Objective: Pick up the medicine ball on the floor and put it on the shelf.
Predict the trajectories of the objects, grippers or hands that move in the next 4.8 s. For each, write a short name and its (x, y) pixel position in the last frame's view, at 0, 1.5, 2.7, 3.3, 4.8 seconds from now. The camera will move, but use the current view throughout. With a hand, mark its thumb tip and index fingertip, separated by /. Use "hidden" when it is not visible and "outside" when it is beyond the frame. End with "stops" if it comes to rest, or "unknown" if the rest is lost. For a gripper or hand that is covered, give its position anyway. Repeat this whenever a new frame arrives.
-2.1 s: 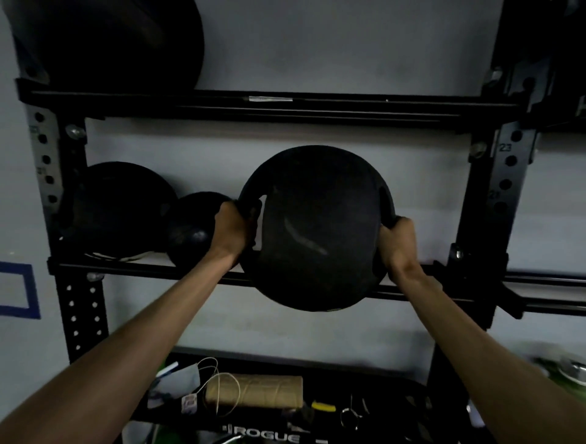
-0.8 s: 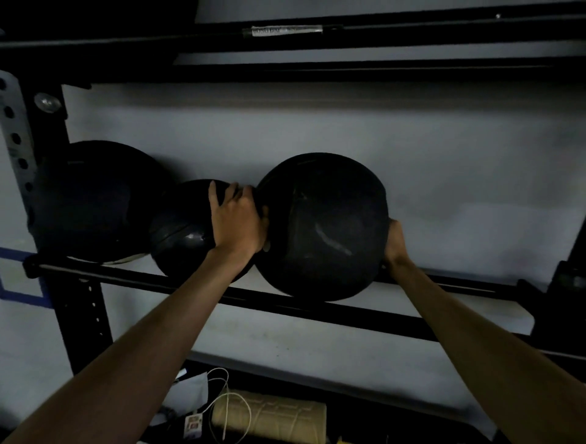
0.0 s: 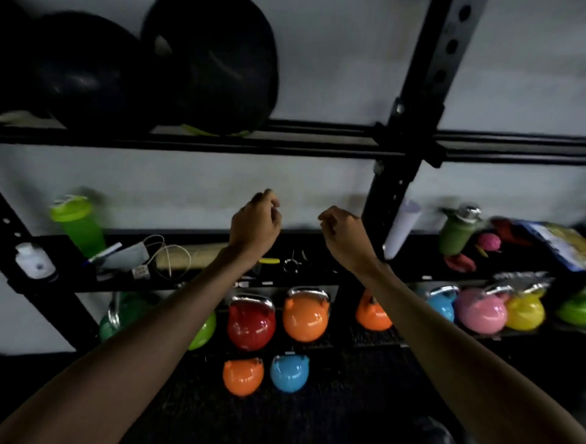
black 8KG medicine ball with handles: (428, 431) (428, 431) outside outside hidden
left hand: (279, 215)/(280, 211) outside outside/(386, 439) (399, 433)/(391, 434) unknown
right hand: (332, 230)/(325, 228) outside outside outside unknown

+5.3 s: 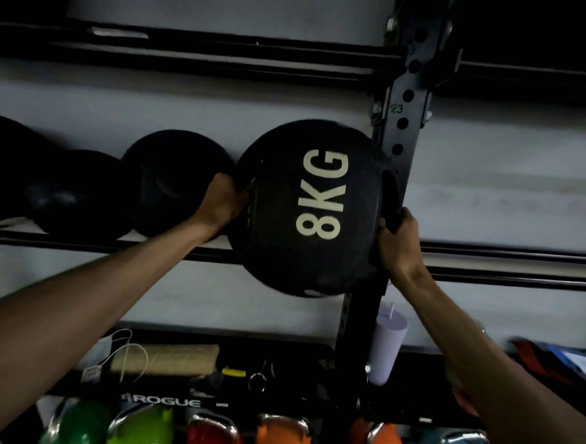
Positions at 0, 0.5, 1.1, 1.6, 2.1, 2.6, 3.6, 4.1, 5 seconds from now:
black 8KG medicine ball with handles: (313, 208) (320, 197) (313, 197) (309, 193) (291, 196) stops

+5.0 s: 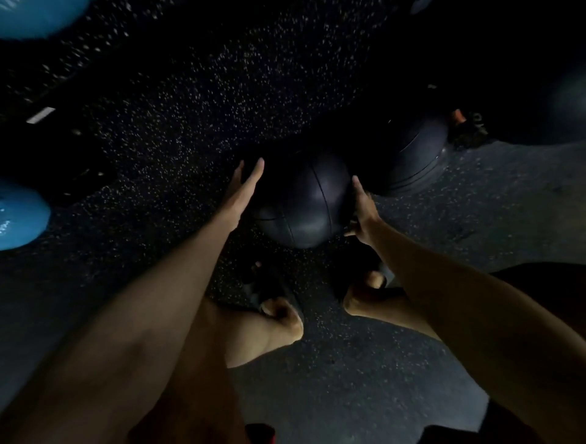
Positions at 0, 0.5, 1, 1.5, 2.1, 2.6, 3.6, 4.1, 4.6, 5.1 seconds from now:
left hand: (266, 158)/(245, 162) (243, 147)/(237, 151) unknown
right hand: (352, 175)/(349, 191) (377, 186)/(370, 190) unknown

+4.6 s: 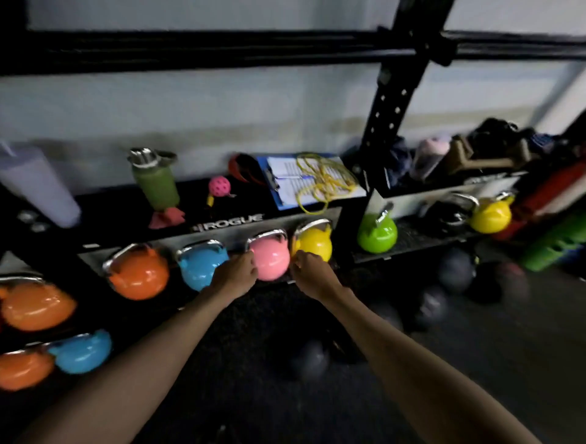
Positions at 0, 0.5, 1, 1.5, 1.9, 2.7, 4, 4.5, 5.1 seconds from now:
small black medicine ball: (307, 359) (307, 359) (307, 359) (307, 357) (305, 361) (303, 357) (318, 228) (252, 63) outside
left hand: (256, 267)/(254, 266) (297, 335)/(294, 340) (303, 347)/(298, 347) (303, 332)/(290, 335) (302, 340)/(290, 340) (304, 336)/(291, 338) (296, 202)/(281, 197) outside/(146, 3) outside
right hand: (293, 263)/(294, 265) (339, 340)/(336, 346) (331, 363)/(331, 368) (328, 345)/(327, 356) (325, 350)/(326, 357) (323, 347)/(324, 356) (361, 195)/(353, 200) outside/(308, 3) outside

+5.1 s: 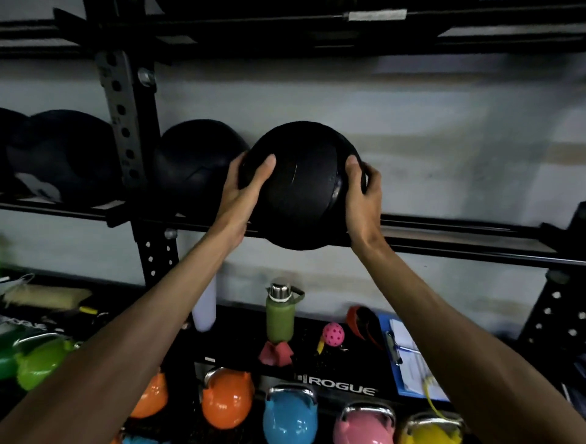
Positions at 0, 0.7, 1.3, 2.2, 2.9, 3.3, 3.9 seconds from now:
left hand: (275, 158)/(261, 148) (282, 149)/(281, 143) (297, 174)/(295, 162) outside outside outside outside
right hand: (349, 159)/(352, 163) (337, 163)/(335, 164) (344, 200)/(348, 196) outside outside outside outside

